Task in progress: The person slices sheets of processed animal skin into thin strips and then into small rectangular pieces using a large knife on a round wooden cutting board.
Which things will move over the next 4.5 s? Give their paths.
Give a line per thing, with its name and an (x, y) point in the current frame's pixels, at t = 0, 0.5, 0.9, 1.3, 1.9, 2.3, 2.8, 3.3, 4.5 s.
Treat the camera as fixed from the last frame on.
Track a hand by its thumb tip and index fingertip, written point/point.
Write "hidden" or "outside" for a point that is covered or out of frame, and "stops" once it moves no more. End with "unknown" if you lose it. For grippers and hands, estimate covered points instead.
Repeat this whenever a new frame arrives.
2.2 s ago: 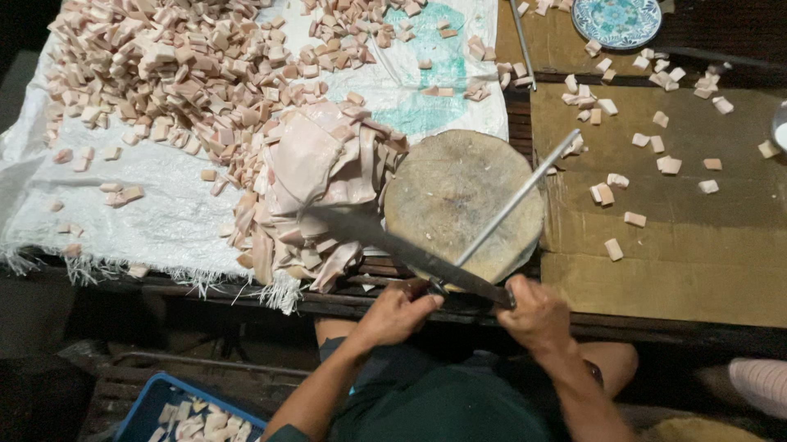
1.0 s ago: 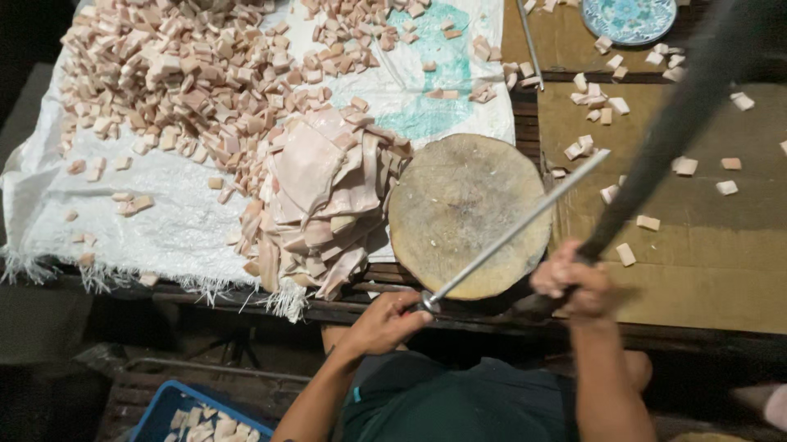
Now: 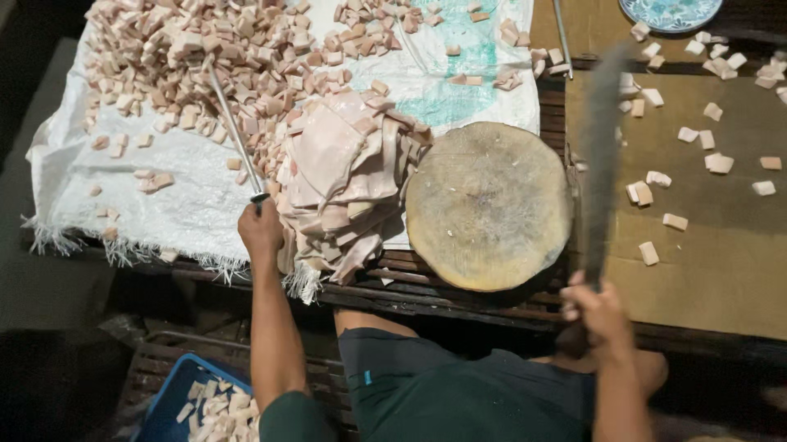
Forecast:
large knife with dark handle: (598, 209) (526, 236) (528, 251) (553, 249) (554, 243) (535, 247) (524, 238) (514, 228) (500, 251)
honing steel with black handle: (243, 157) (275, 176) stops
square sheet of pale skin: (330, 149) (330, 149) (331, 152) (363, 138) (495, 222) (497, 233) (498, 233) (497, 228) (483, 232)
left hand: (268, 200)/(273, 213) (306, 160)/(276, 147) (328, 138)/(312, 141) (377, 160)/(371, 147) (479, 234)/(471, 224) (487, 250)/(468, 252) (487, 252)/(470, 246) (486, 223)/(458, 189) (423, 197)/(422, 195)
right hand: (568, 291)/(576, 285) (533, 288)/(526, 286) (537, 290)/(527, 292) (548, 297)/(546, 304) (567, 311)/(577, 290) (554, 318)/(562, 284) (575, 325)/(580, 310) (542, 300)/(544, 265) (537, 331)/(535, 295)

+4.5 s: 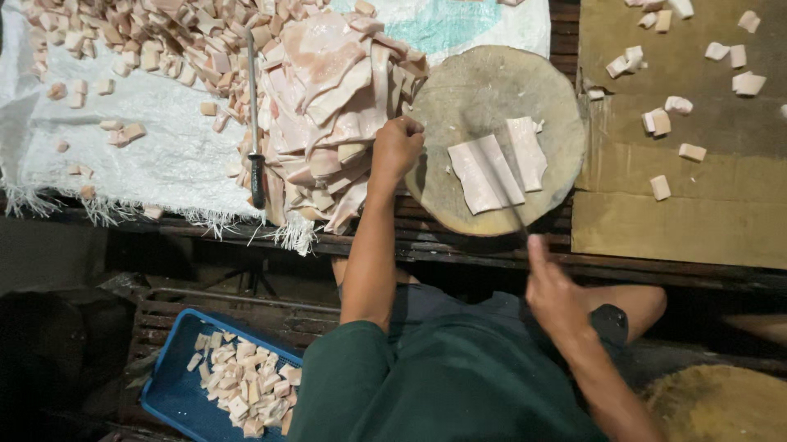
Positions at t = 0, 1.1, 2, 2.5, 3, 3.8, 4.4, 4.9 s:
large knife with dark handle: (502, 194) (528, 181) (579, 167) (547, 176) (524, 181) (553, 157) (568, 180) (580, 180)
square sheet of pale skin: (484, 174) (488, 162) (481, 169) (478, 166) (470, 165) (474, 153) (472, 167) (472, 167)
straight strip of pale skin: hidden (546, 133) (546, 133) (546, 133) (546, 133) (546, 133) (524, 140) (531, 111)
left hand: (419, 137)/(418, 135) (469, 179)/(464, 158) (462, 190)/(461, 169) (464, 183)/(458, 158) (467, 180)/(464, 162) (463, 174)/(450, 161) (500, 127)/(507, 98) (536, 111)/(528, 89)
right hand: (536, 275)/(536, 239) (548, 255)/(555, 222) (584, 276)/(608, 247) (561, 278)/(575, 236) (555, 277)/(558, 247) (557, 264)/(577, 240) (561, 273)/(583, 241) (567, 267)/(571, 246)

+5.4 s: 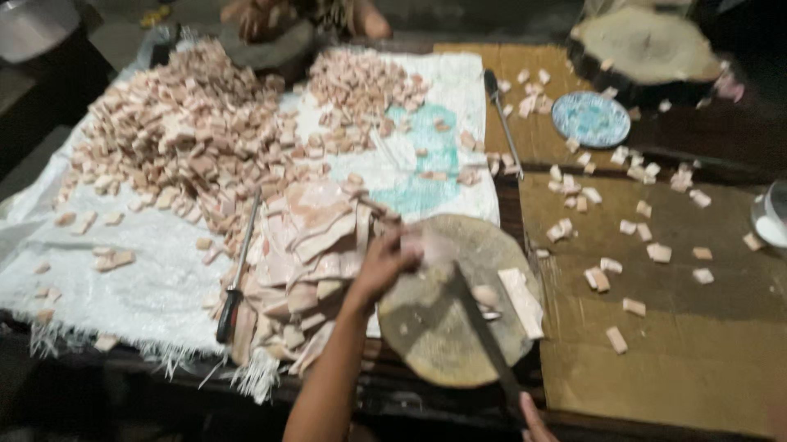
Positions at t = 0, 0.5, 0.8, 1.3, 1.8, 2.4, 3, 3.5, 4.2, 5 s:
large knife with dark handle: (487, 341) (518, 314) (478, 357) (475, 359) (470, 359) (470, 358) (513, 333) (464, 353) (486, 348) (517, 345)
straight strip of pale skin: (428, 250) (430, 325) (434, 331) (446, 331) (450, 324) (447, 328) (451, 325) (451, 319) hidden hidden
ragged-edged strip of pale skin: (523, 302) (523, 302) (523, 302) (523, 302) (523, 302) (523, 302) (523, 302) (523, 302) (523, 302) (520, 233)
left hand: (421, 249)/(422, 229) (411, 331)/(407, 317) (409, 337)/(409, 324) (420, 337)/(417, 324) (428, 337)/(421, 329) (426, 332)/(420, 326) (435, 326)/(426, 313) (419, 337)/(412, 323) (441, 282)/(447, 264) (490, 255)/(486, 248)
right hand: (514, 416)/(510, 387) (536, 429)/(545, 399) outside/(512, 410) outside/(513, 412) outside/(508, 408) outside/(510, 405) outside outside/(506, 407) (535, 436)/(529, 399) (568, 441)/(573, 420)

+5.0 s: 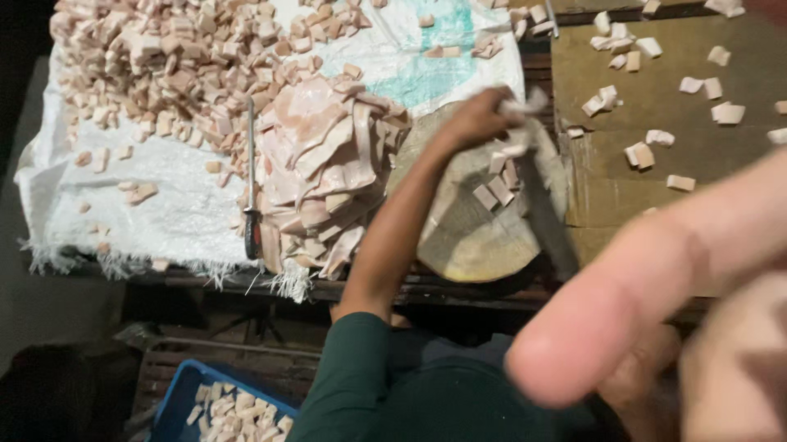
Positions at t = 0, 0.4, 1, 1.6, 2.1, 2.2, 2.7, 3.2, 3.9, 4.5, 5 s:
large knife with dark handle: (548, 227) (554, 208) (557, 214) (529, 215) (515, 216) (493, 236) (533, 223) (485, 249) (486, 249) (510, 231) (537, 208)
ragged-edged strip of pale skin: (521, 108) (466, 168) (466, 213) (460, 211) (455, 214) (452, 216) (444, 222) (434, 234) (449, 225) hidden hidden
left hand: (518, 122)/(515, 112) (457, 173)/(458, 154) (446, 236)/(441, 207) (450, 231)/(441, 214) (451, 231)/(442, 218) (453, 232)/(443, 216) (454, 223)/(443, 218) (426, 228)/(428, 216) (441, 237)/(441, 226) (420, 176)/(421, 166) (352, 149)/(315, 118)
right hand: (597, 324)/(605, 304) (585, 290)/(582, 258) (572, 321)/(589, 291) (557, 313)/(559, 289) (552, 322)/(552, 301) (536, 329)/(533, 290) (556, 339)/(573, 310) (532, 348)/(524, 308) (533, 341)/(530, 300) (558, 303)/(552, 268) (555, 282)/(566, 248)

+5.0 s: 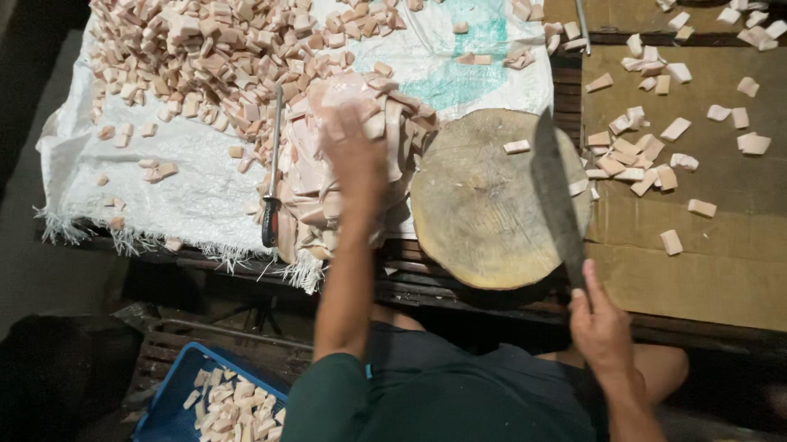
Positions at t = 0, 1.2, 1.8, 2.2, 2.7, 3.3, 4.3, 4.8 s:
large knife with dark handle: (562, 215) (571, 230) (549, 233) (584, 231) (561, 238) (553, 236) (590, 232) (537, 238)
large pinkish sheet of skin: (341, 106) (357, 102) (350, 103) (433, 114) (470, 211) (492, 228) (497, 213) (506, 221)
left hand: (381, 144)/(348, 111) (344, 96)/(337, 95) (343, 104)/(321, 92) (408, 99)/(399, 73) (439, 215)/(452, 202) (492, 211)/(495, 196) (482, 206)/(479, 183) (477, 208)/(474, 182)
right hand: (575, 289)/(589, 257) (580, 298)/(594, 265) (561, 294)/(572, 262) (584, 297)/(603, 267) (580, 314)/(590, 282) (575, 313)/(582, 280) (608, 318)/(622, 283) (569, 322)/(568, 292)

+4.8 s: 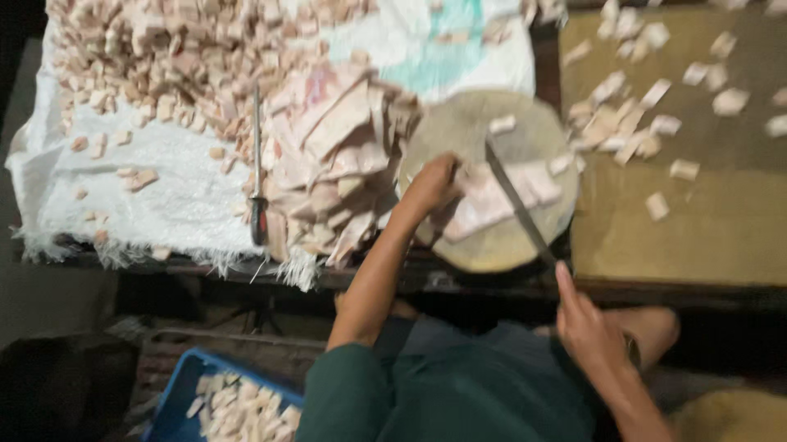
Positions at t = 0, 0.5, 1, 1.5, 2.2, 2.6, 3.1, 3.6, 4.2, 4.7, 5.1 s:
large knife with dark handle: (524, 215) (529, 202) (540, 215) (503, 216) (516, 242) (572, 175) (502, 240) (520, 211) (496, 220) (504, 222) (624, 185)
large pinkish sheet of skin: (492, 200) (491, 196) (486, 214) (473, 211) (472, 226) (472, 216) (473, 230) (455, 202) (467, 209) (484, 211) (494, 206)
left hand: (462, 189)/(458, 163) (465, 196)/(465, 183) (489, 201)/(499, 189) (449, 204)/(438, 187) (437, 210)/(433, 204) (441, 203)/(438, 198) (452, 211)/(444, 200) (452, 208)/(450, 194) (450, 222)/(448, 212) (496, 231)/(476, 220) (448, 192)/(425, 184)
right hand: (561, 296)/(558, 266) (570, 286)/(566, 250) (569, 289)/(573, 253) (543, 302)/(541, 266) (561, 328)/(558, 287) (583, 291)/(596, 293) (548, 319)/(540, 279) (555, 300)/(556, 263) (534, 302)/(534, 267) (543, 307)/(544, 272) (601, 306)/(619, 293)

